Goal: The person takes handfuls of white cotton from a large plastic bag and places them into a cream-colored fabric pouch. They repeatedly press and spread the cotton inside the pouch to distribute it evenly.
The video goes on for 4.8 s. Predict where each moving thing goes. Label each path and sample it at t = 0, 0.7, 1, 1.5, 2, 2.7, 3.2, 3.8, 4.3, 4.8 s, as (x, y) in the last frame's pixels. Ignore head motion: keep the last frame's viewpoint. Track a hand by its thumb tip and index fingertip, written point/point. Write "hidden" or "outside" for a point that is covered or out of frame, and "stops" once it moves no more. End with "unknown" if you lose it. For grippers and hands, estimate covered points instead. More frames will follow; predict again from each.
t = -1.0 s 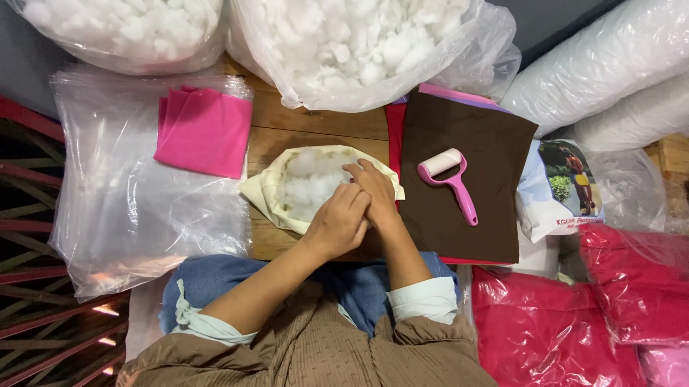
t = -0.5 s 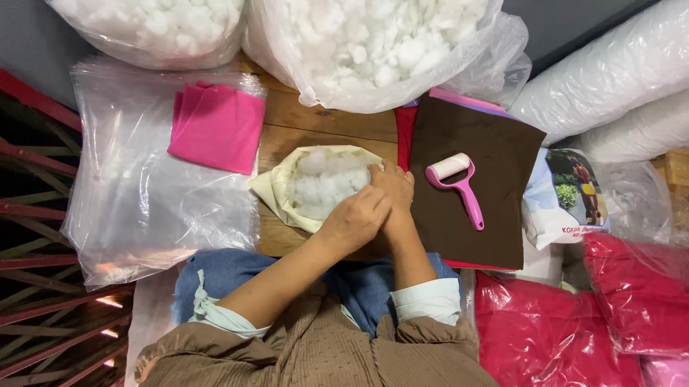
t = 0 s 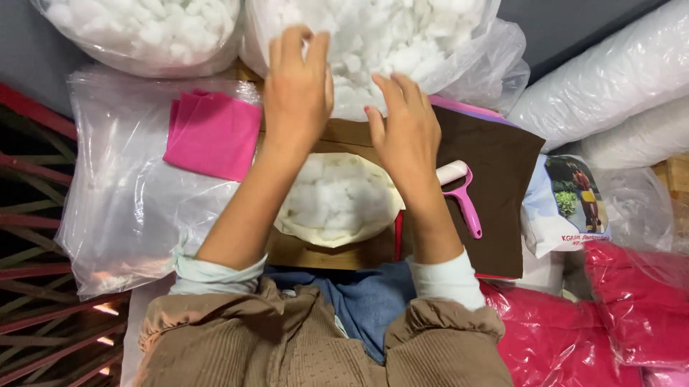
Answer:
handful of white cotton: hidden hidden (378, 55) (339, 186) (330, 184) (330, 189) hidden hidden hidden hidden
left hand: (319, 70)/(323, 40) outside (379, 60)/(378, 48) (322, 198)/(329, 171) (312, 175)/(319, 168) (320, 194)/(319, 162) (306, 196)/(315, 177) (303, 225)/(327, 179) (321, 224)/(325, 180) (360, 224)/(347, 176)
right hand: (375, 109)/(377, 77) outside (422, 83)/(412, 76) (357, 199)/(356, 172) (344, 180)/(344, 178) (343, 195)/(334, 181) (356, 201)/(350, 177) (347, 222)/(336, 183) (345, 215)/(344, 179) (356, 210)/(346, 186)

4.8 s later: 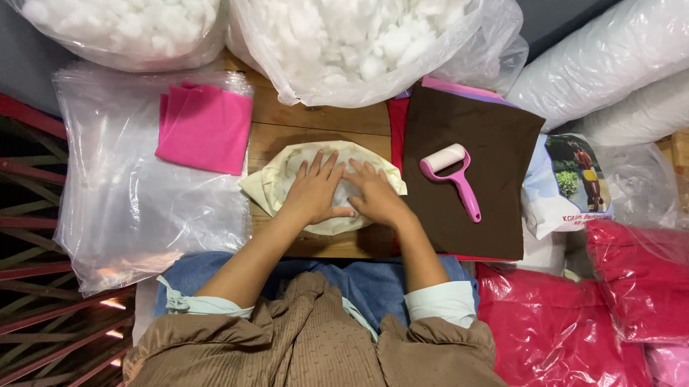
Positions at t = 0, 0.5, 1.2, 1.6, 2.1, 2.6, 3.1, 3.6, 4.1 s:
cream fabric pouch: (324, 186) (324, 186) (324, 186) (324, 186) (324, 186) (324, 186) (324, 186) (334, 187) (340, 175)
left hand: (356, 216)/(342, 166) (331, 218)/(339, 169) (318, 217)/(331, 160) (332, 217)/(336, 156) (338, 196)/(318, 162) (311, 217)/(327, 163) (299, 210)/(322, 158) (296, 153)/(285, 154) (288, 169)/(279, 170)
right hand: (352, 201)/(342, 176) (358, 208)/(352, 173) (348, 209)/(340, 164) (346, 209)/(340, 167) (344, 212)/(344, 161) (347, 211)/(334, 168) (354, 216)/(346, 167) (396, 172)/(392, 159) (397, 169)/(402, 171)

